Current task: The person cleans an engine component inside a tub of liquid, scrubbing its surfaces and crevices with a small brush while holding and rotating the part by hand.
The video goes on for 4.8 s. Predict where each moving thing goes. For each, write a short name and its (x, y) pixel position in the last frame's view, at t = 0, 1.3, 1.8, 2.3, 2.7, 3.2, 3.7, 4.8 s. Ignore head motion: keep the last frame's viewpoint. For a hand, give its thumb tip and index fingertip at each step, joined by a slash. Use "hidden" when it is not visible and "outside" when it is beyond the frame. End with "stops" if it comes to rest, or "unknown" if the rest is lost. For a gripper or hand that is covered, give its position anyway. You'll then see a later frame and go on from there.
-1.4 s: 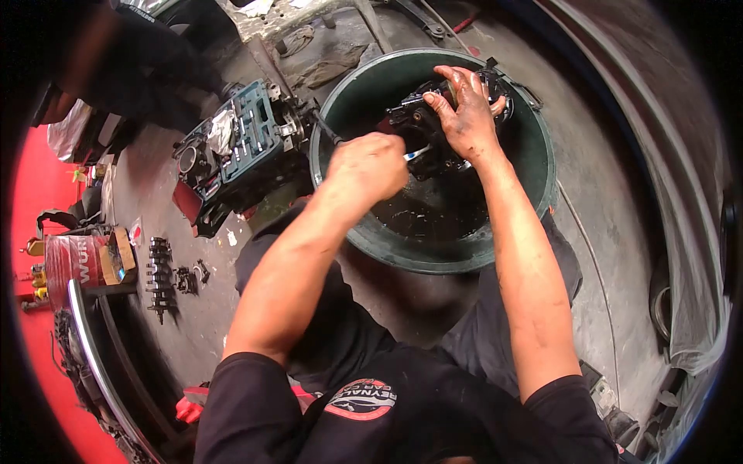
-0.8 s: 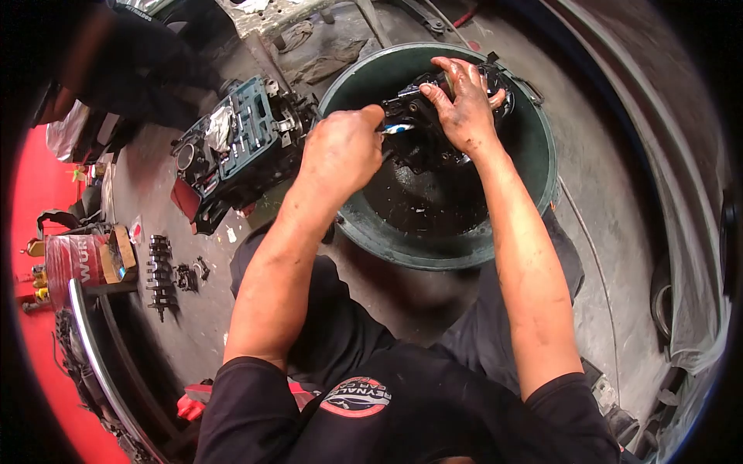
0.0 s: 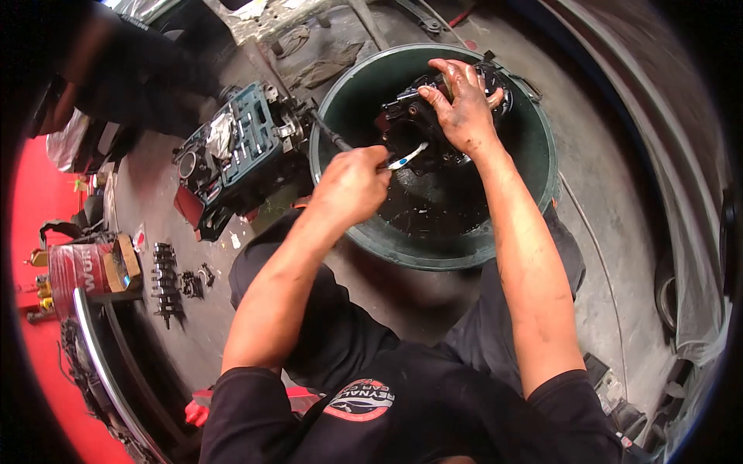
white and blue toothbrush: (401, 162) (395, 185) (388, 176) (398, 147) (409, 151) (403, 141) (406, 146) (400, 152)
black engine component: (441, 118) (452, 120) (449, 117) (452, 112) (461, 109) stops
left hand: (386, 171)/(375, 167) (372, 181)/(403, 143) (369, 178)/(368, 178) (381, 159)/(374, 161) (402, 165)/(388, 160) (409, 153)/(398, 142) (405, 159)/(391, 151) (391, 168)/(384, 166)

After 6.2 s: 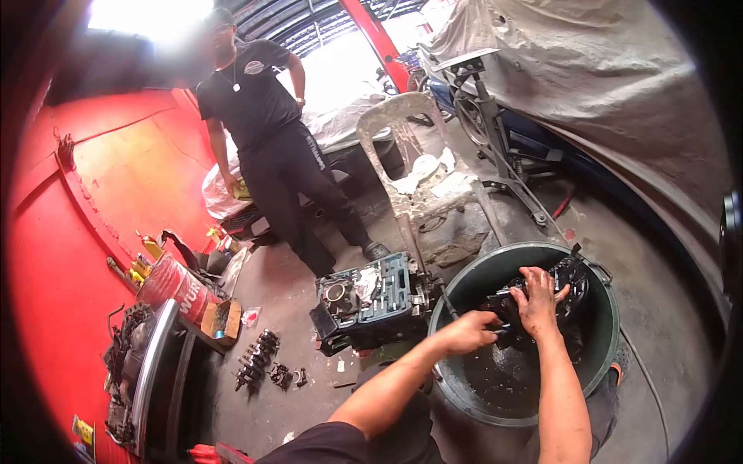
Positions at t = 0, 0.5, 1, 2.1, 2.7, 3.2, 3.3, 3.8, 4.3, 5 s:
white and blue toothbrush: (497, 328) (497, 335) (494, 333) (501, 328) (484, 327) (486, 319) (485, 317) (495, 325) (493, 321) (491, 314)
left hand: (495, 339)/(501, 327) (491, 346)/(498, 335) (488, 341)/(495, 331) (491, 342)/(494, 334) (475, 335)/(473, 332) (479, 332)/(476, 330) (478, 330)/(475, 328) (484, 338)/(484, 335) (497, 334)/(498, 328) (502, 310)/(496, 310)

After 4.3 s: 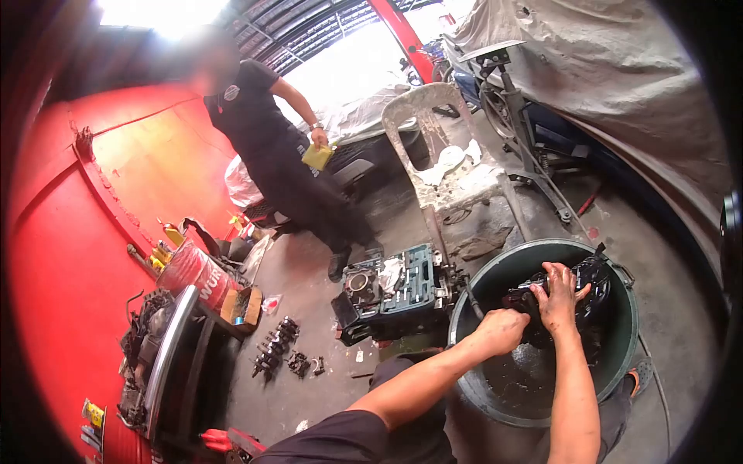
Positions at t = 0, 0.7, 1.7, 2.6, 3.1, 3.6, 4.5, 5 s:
white and blue toothbrush: (516, 318) (514, 311) (506, 308) (511, 320) (501, 304) (506, 303) (499, 315) (502, 313)
left hand: (519, 331)/(520, 326) (526, 307)/(520, 307) (513, 310)/(508, 304) (525, 313)/(514, 317) (508, 298)/(510, 302) (513, 303)/(510, 301) (510, 315)/(511, 312) (509, 315)/(512, 313)

